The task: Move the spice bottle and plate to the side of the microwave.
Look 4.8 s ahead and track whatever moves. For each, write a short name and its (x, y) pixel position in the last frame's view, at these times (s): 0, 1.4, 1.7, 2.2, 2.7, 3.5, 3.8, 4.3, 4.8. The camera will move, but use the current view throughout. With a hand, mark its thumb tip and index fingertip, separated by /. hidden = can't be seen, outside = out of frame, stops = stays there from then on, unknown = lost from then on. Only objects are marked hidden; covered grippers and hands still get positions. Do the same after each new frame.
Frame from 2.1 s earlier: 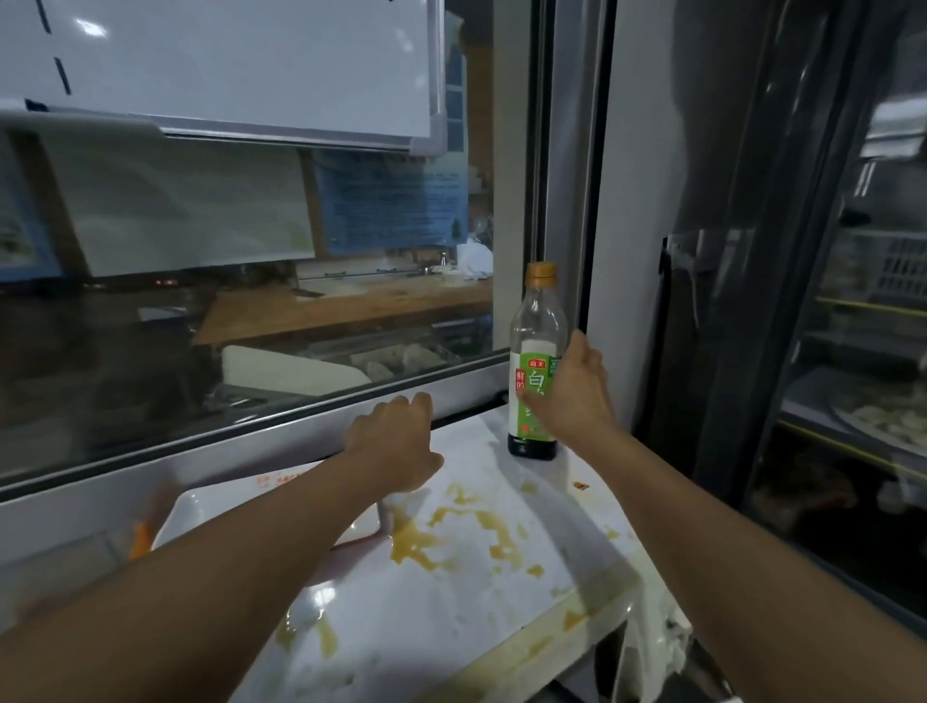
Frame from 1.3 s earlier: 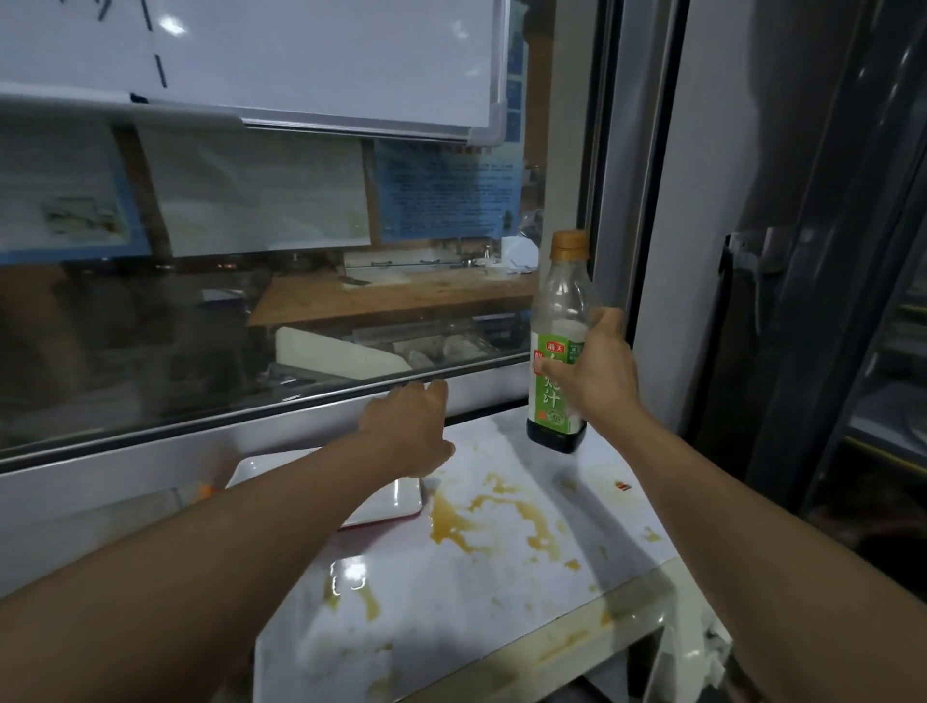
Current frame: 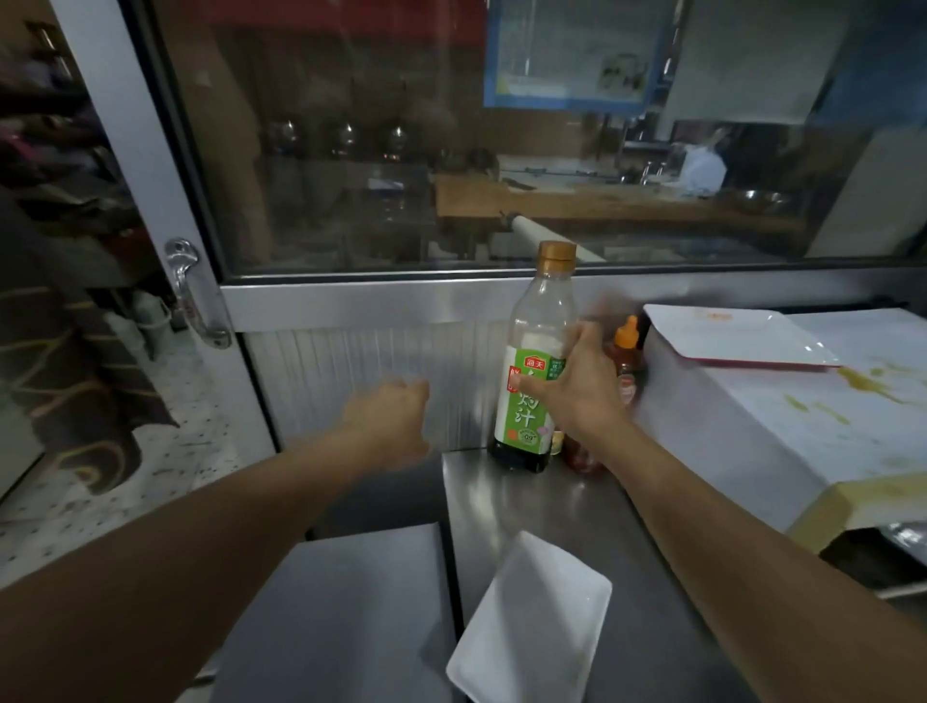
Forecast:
green-label sauce bottle: (535, 362) (488, 420) (489, 416) (489, 406) (483, 395) stops
white rectangular plate with red underside: (739, 336) (739, 336) (739, 336) (739, 336) (739, 336) (739, 336) (739, 336) (739, 336) (717, 336)
left hand: (429, 438)/(422, 394) (457, 478)/(448, 450) (473, 475)/(455, 445) (495, 461)/(467, 438) (487, 450)/(461, 429) (496, 468)/(474, 432) (534, 443)/(516, 405) (624, 386)/(600, 351) (673, 338)/(644, 323)
right hand: (509, 380)/(555, 342) (486, 440)/(512, 387) (512, 464)/(523, 420) (527, 490)/(538, 445) (531, 488)/(546, 441) (553, 486)/(569, 437) (593, 477)/(616, 422) (728, 414)/(762, 353) (799, 337)/(815, 312)

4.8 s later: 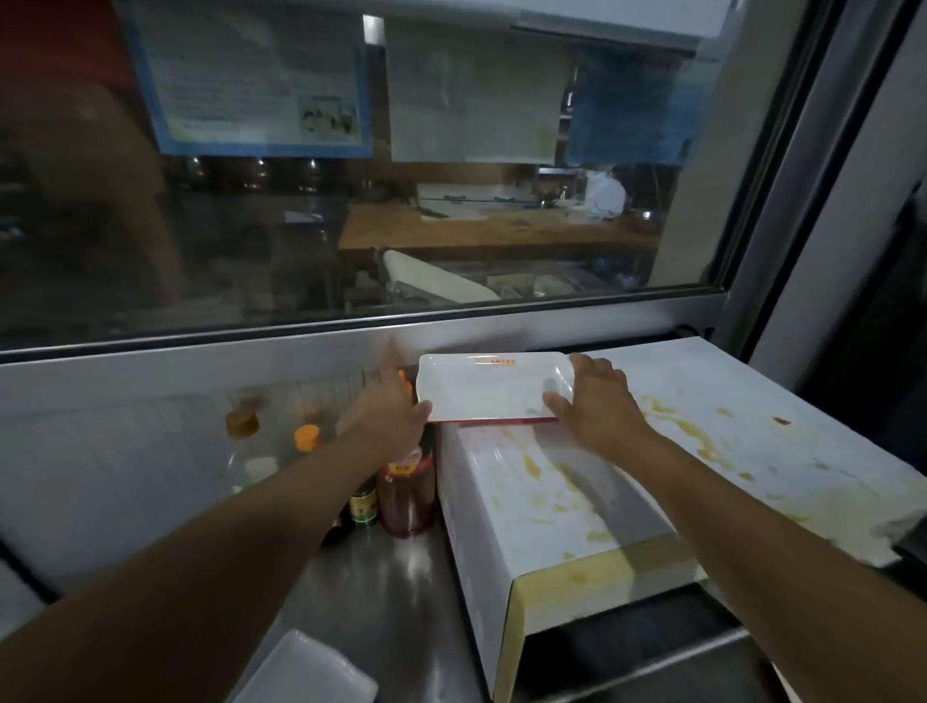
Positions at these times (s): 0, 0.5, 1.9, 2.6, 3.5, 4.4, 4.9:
white rectangular plate with red underside: (494, 387) (492, 391) outside outside outside stops
white rectangular plate with red underside: hidden hidden hidden hidden hidden outside (830, 702)
left hand: (422, 398)/(403, 381) (410, 410)/(408, 407) outside outside outside outside outside/(772, 702)
right hand: (551, 388)/(575, 358) (584, 397)/(578, 379) (360, 648)/(348, 628) (355, 657)/(332, 643) outside outside outside

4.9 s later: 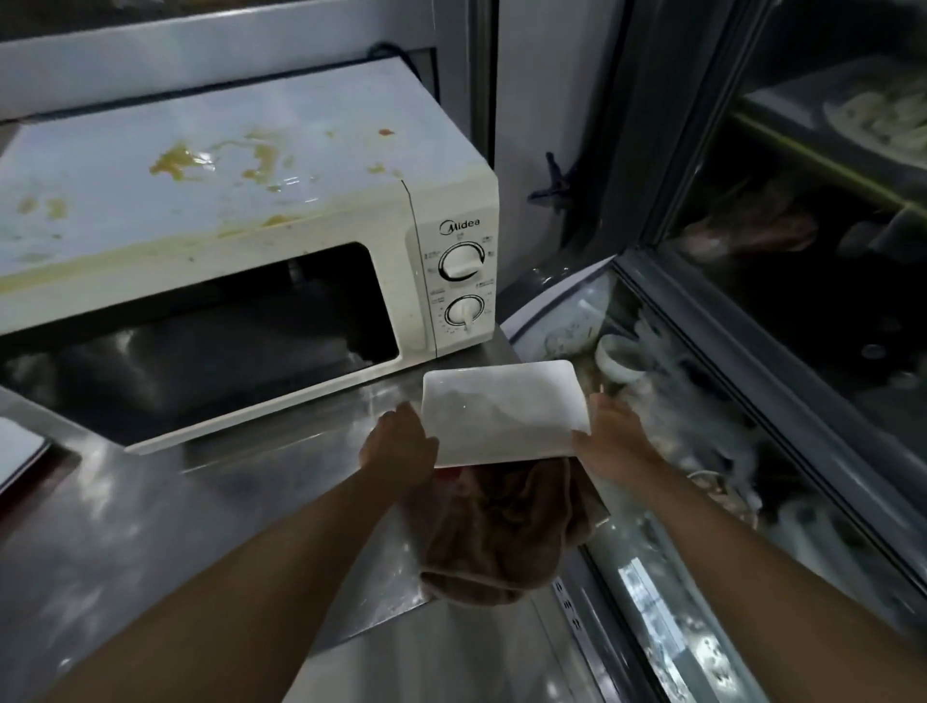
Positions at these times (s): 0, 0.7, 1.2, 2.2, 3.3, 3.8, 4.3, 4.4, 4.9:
white rectangular plate with red underside: (14, 448) (14, 448) (14, 448) hidden hidden hidden hidden hidden (29, 468)
white rectangular plate with red underside: (504, 413) (470, 421) (248, 502) outside outside outside outside outside outside
left hand: (434, 434)/(410, 412) (378, 456)/(363, 435) (121, 593)/(108, 553) outside outside outside outside outside outside
right hand: (576, 431)/(593, 398) (548, 430)/(553, 399) (365, 497)/(366, 460) outside (40, 432)/(34, 421) (35, 432)/(35, 408) (40, 439)/(36, 423) (40, 435)/(37, 419) (30, 404)/(41, 387)

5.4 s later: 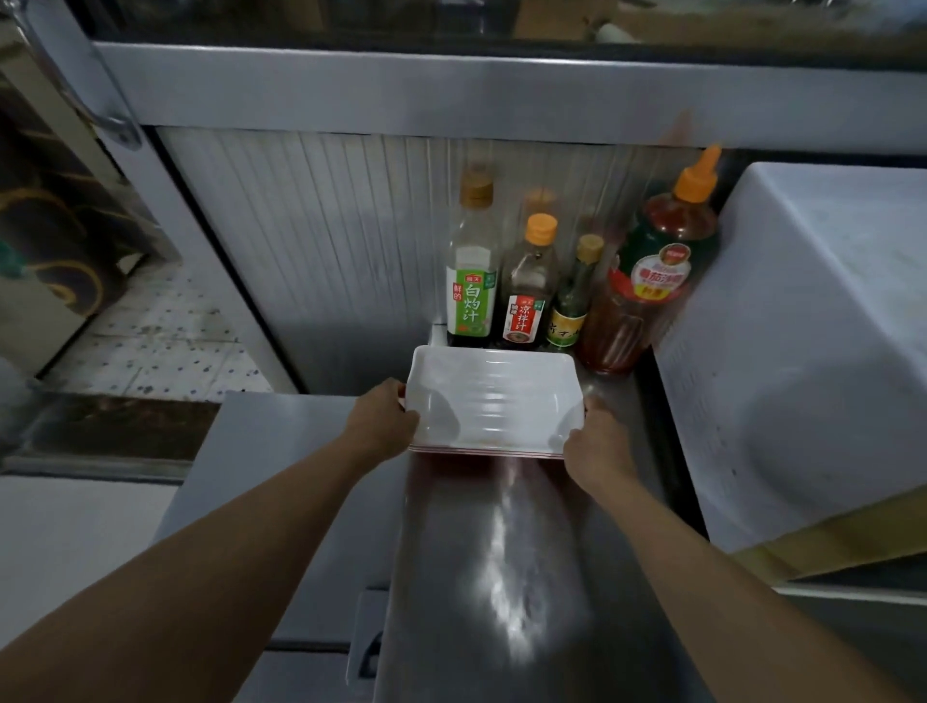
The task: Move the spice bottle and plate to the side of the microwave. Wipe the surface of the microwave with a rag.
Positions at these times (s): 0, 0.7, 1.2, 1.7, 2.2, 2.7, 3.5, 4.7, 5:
left hand: (409, 411)/(406, 394) (412, 399)/(409, 384) (405, 400)/(403, 385) (440, 425)/(436, 370) (555, 564)/(528, 460) outside outside outside outside
right hand: (580, 439)/(578, 412) (569, 426)/(575, 398) (565, 425)/(576, 396) (577, 464)/(589, 403) (697, 605)/(695, 513) outside outside outside outside

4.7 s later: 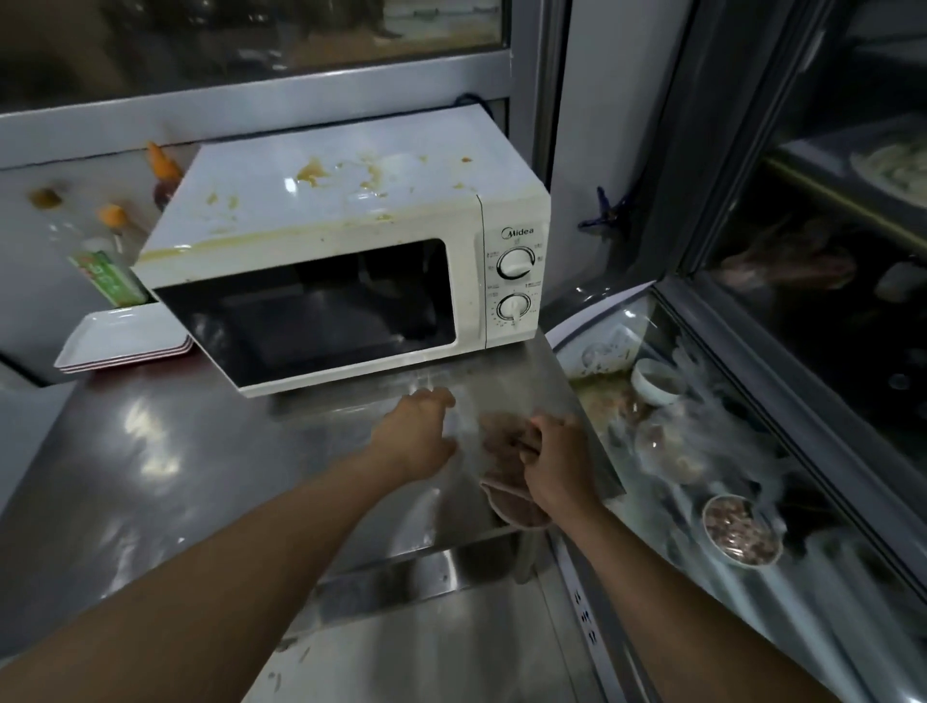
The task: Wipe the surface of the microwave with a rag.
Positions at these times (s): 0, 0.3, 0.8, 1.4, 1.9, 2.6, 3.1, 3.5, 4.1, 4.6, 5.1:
brown rag: (513, 467) (484, 355) (423, 159) (398, 175) (421, 145) (376, 135) (431, 120) (399, 134) (309, 145) (243, 160) (213, 164)
left hand: (455, 434)/(452, 390) (437, 356)/(431, 315) (345, 219)/(343, 180) (326, 220)/(321, 203) (289, 202)/(281, 194) (278, 192)/(273, 181) (283, 181)/(278, 169) (259, 187)/(252, 173) (211, 196)/(206, 181) (197, 205)/(188, 183) (181, 216)/(176, 196)
right hand: (528, 438)/(526, 412) (514, 339)/(502, 290) (474, 153)/(472, 127) (371, 196)/(379, 170) (402, 158)/(404, 140) (348, 153)/(340, 137) (410, 137)/(416, 119) (388, 148)/(378, 132) (308, 160)/(290, 143) (233, 172)/(220, 153) (207, 169)/(193, 156)

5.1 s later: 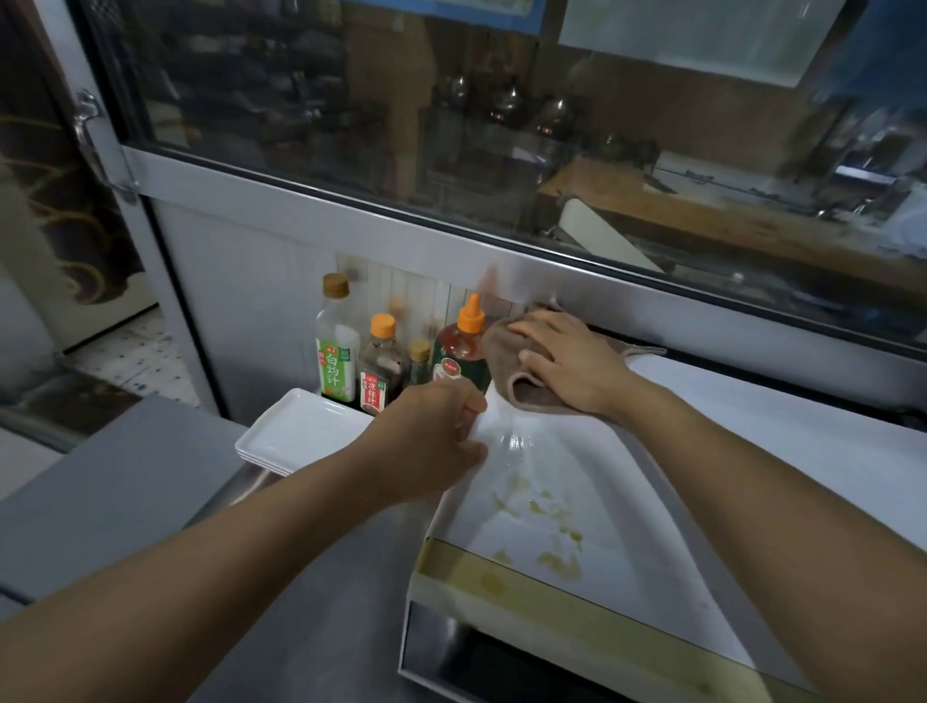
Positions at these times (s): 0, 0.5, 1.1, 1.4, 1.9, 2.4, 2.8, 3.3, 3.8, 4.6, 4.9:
brown rag: (543, 362) (508, 476) (518, 536) (717, 650) (724, 647) (871, 694) outside (826, 506) outside outside outside
left hand: (482, 436)/(488, 398) (435, 444)/(431, 423) (427, 498)/(430, 454) (455, 536)/(491, 494) (543, 557)/(570, 513) (707, 590)/(715, 543) (703, 567)/(692, 525) (640, 531)/(636, 503) (705, 560)/(696, 506) (881, 576)/(907, 585) outside
right hand: (521, 349)/(509, 320) (469, 482)/(445, 435) (466, 550)/(465, 466) (672, 672)/(656, 567) (715, 672)/(692, 571) (811, 692)/(788, 587) (875, 559)/(875, 497) (787, 484)/(767, 436) (898, 627)/(861, 541) outside outside

